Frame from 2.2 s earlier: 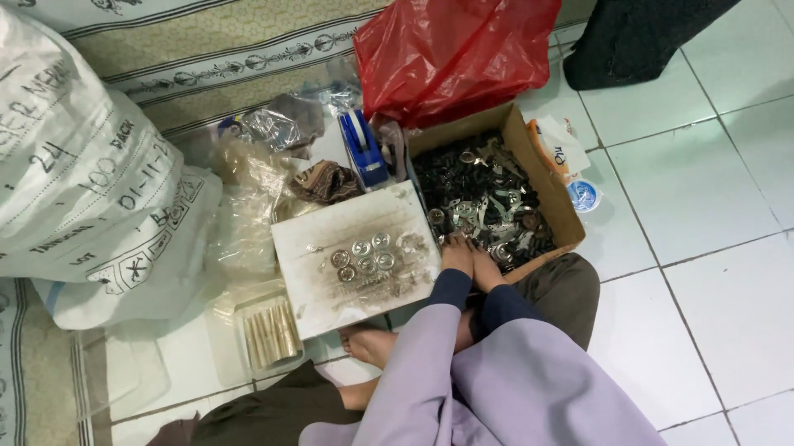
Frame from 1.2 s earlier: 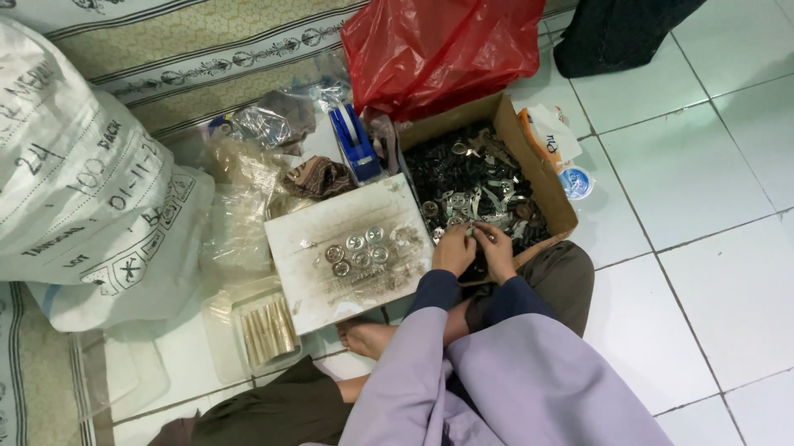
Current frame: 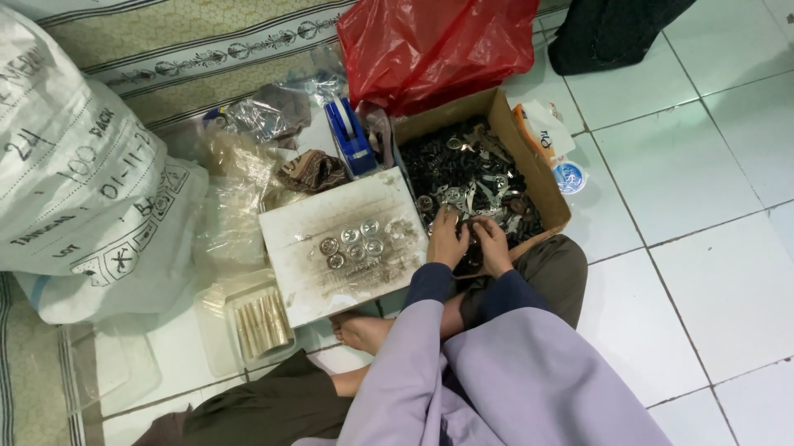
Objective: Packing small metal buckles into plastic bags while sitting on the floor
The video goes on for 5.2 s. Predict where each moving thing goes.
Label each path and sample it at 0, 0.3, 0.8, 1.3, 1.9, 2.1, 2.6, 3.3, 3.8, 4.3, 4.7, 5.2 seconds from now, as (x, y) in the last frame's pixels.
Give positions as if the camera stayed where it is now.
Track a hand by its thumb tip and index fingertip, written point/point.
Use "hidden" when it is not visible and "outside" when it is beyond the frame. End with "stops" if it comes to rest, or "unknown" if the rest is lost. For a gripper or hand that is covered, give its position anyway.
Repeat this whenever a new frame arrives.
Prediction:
round silver buckle: (469, 222) (469, 217) (384, 262) (375, 263) (375, 258) (376, 257) (378, 255) stops
left hand: (464, 224)/(456, 212) (460, 218)/(460, 217) (366, 268)/(360, 252) (361, 254)/(349, 233) (362, 250)/(349, 229) (364, 251)/(349, 229) (356, 244)/(346, 222) (349, 237)/(331, 214) (454, 234)/(455, 211) (451, 245)/(442, 235) (455, 232)/(450, 216) (441, 220)/(441, 212)
right hand: (474, 221)/(472, 215) (467, 218)/(470, 202) (388, 263)/(382, 261) (375, 263)/(364, 240) (376, 253)/(363, 232) (378, 255)/(365, 234) (376, 249)/(365, 229) (441, 205)/(439, 188) (461, 241)/(460, 206) (464, 241)/(454, 222) (461, 222)/(458, 214) (454, 223)/(457, 211)

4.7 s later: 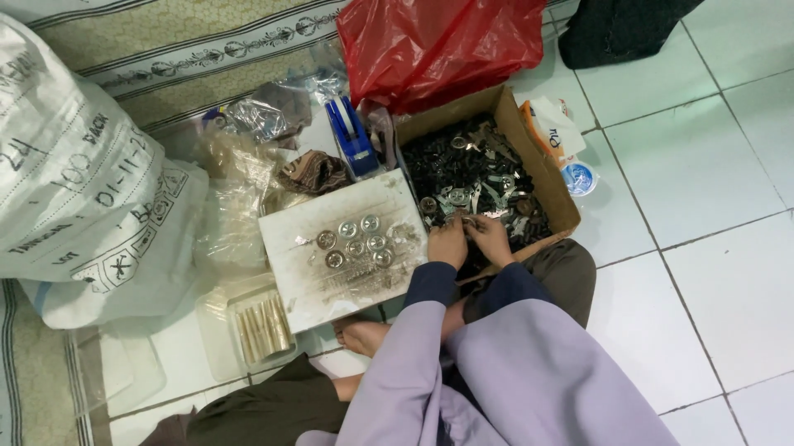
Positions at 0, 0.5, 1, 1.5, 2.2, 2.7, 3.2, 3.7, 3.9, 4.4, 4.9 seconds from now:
round silver buckle: (466, 221) (455, 223) (363, 262) stops
left hand: (460, 233)/(455, 217) (446, 222)/(445, 213) (351, 256)/(350, 248) (355, 261)/(347, 242) (363, 250)/(352, 234) (462, 233)/(461, 215) (458, 244)/(453, 237) (453, 244)/(453, 243) (455, 241)/(455, 236) (477, 236)/(469, 223) (473, 221)/(466, 205)
right hand: (466, 223)/(464, 214) (459, 225)/(462, 211) (377, 261)/(368, 242) (374, 258)/(364, 236) (405, 227)/(403, 206) (475, 241)/(468, 206) (476, 246)/(465, 237) (472, 245)/(469, 225) (472, 230)/(475, 214) (479, 213)/(478, 208) (481, 211)/(476, 213)

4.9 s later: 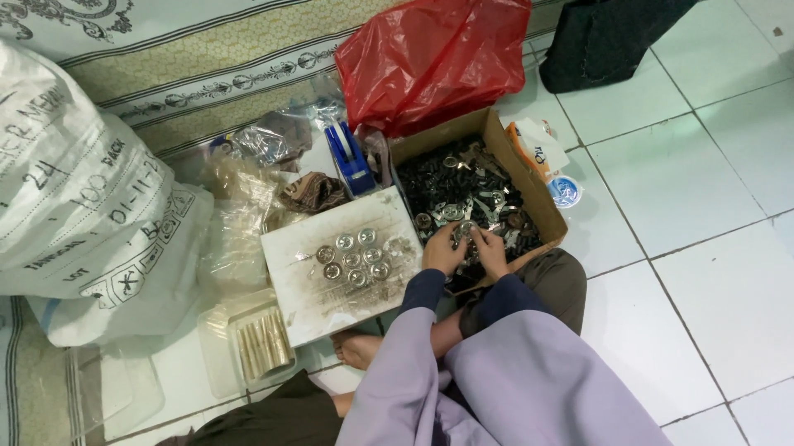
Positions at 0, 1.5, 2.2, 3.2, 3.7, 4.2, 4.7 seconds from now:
round silver buckle: (464, 232) (367, 264) hidden (343, 289) stops
left hand: (465, 236)/(458, 221) (361, 270)/(359, 269) (349, 277)/(341, 268) (438, 230)/(436, 202) (456, 263)/(452, 249) (456, 257)/(455, 256) (395, 254)/(395, 247)
right hand: (474, 229)/(469, 231) (373, 262)/(365, 256) (366, 271)/(360, 251) (457, 237)/(466, 218) (459, 270)/(454, 244) (469, 259)/(460, 248) (433, 246)/(431, 234)

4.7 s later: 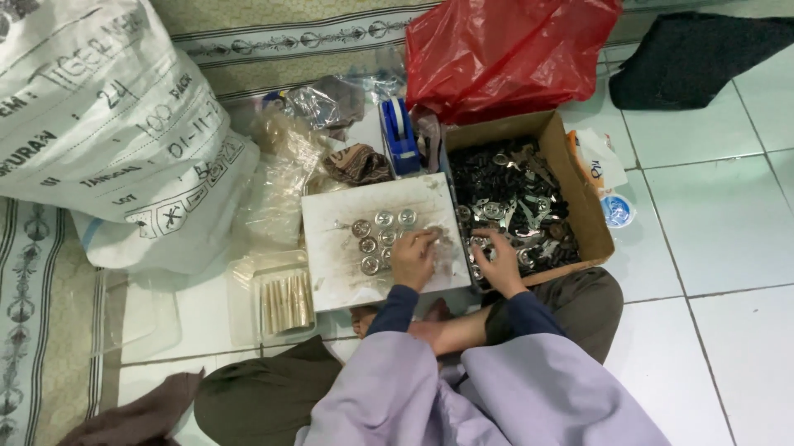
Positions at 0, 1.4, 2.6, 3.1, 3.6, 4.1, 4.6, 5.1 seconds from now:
small clear plastic bag: hidden hidden (256, 226) (245, 243) (305, 277) (315, 280) (341, 268) (354, 269)
round silver buckle: (480, 244) (351, 260) stops
left hand: (433, 243)/(435, 237) (268, 250)/(264, 241) (267, 237)/(262, 225) (240, 244)/(228, 236) (222, 248)/(225, 244) (230, 244)/(233, 238) (261, 249)/(257, 247) (367, 280)/(348, 272)
right hand: (474, 243)/(474, 231) (324, 268)/(318, 249) (251, 236)/(260, 225) (277, 255)/(258, 240) (318, 264)/(316, 260) (336, 262)/(334, 261) (359, 249)/(360, 245) (348, 253)/(352, 252)

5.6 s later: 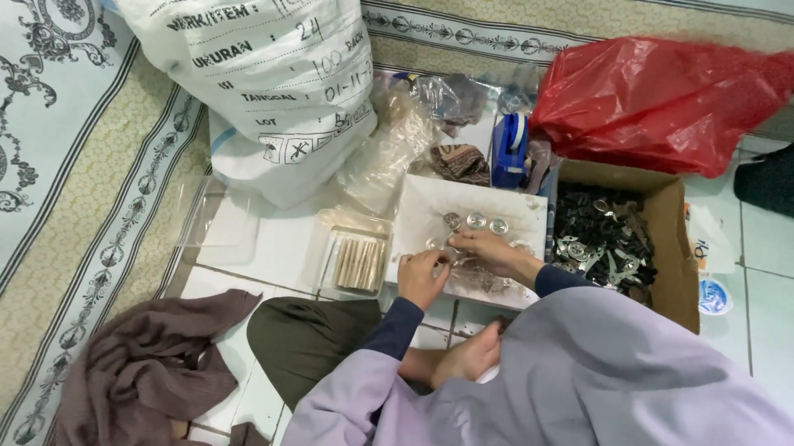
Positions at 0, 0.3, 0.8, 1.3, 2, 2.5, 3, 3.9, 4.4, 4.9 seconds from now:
small clear plastic bag: (447, 258) (446, 252) (462, 244) (457, 237) (469, 234) (468, 230) (467, 234) (472, 233) (474, 229) (425, 218)
left hand: (449, 264)/(447, 258) (442, 263)/(436, 260) (457, 251)/(455, 248) (449, 237)/(446, 233) (467, 243)/(464, 239) (463, 239)/(460, 234) (463, 236)/(459, 232) (455, 228)/(451, 224) (464, 234)/(462, 229) (409, 229)/(408, 228)
right hand: (446, 241)/(447, 246) (478, 253)/(482, 245) (496, 273)/(495, 254) (491, 272)/(489, 248) (486, 231)/(485, 233) (483, 231)/(483, 227) (473, 227)/(466, 220) (499, 229)/(491, 224) (481, 232)/(473, 231) (472, 276)/(463, 255)

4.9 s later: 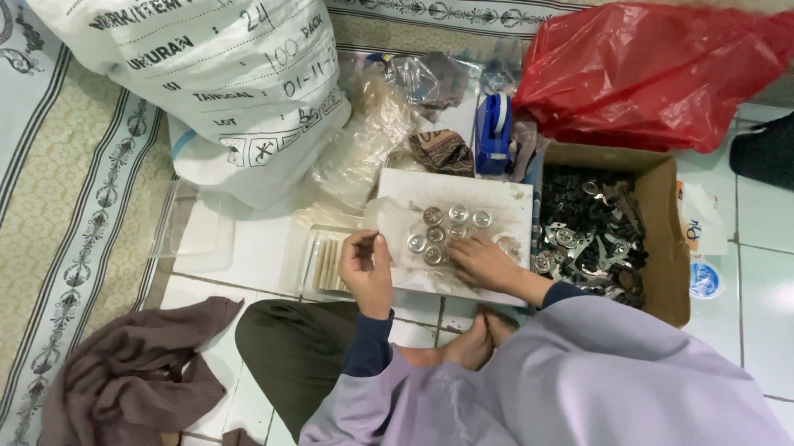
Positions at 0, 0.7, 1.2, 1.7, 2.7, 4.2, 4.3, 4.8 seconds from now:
small clear plastic bag: (395, 223) (449, 234) (434, 239) (451, 235) (438, 235) (462, 237) (458, 236) (407, 235)
left hand: (379, 236)/(377, 235) (449, 243)/(445, 240) (421, 240)/(419, 239) (435, 243)/(431, 239) (417, 245)/(415, 242) (447, 242)/(443, 240) (447, 242)/(444, 240) (378, 231)/(376, 230)
right hand: (455, 271)/(445, 251) (506, 205)/(497, 211) (479, 217)/(469, 208) (489, 247)/(482, 235) (468, 240)/(461, 217) (490, 234)/(485, 234) (465, 237)/(457, 234) (462, 259)/(455, 241)

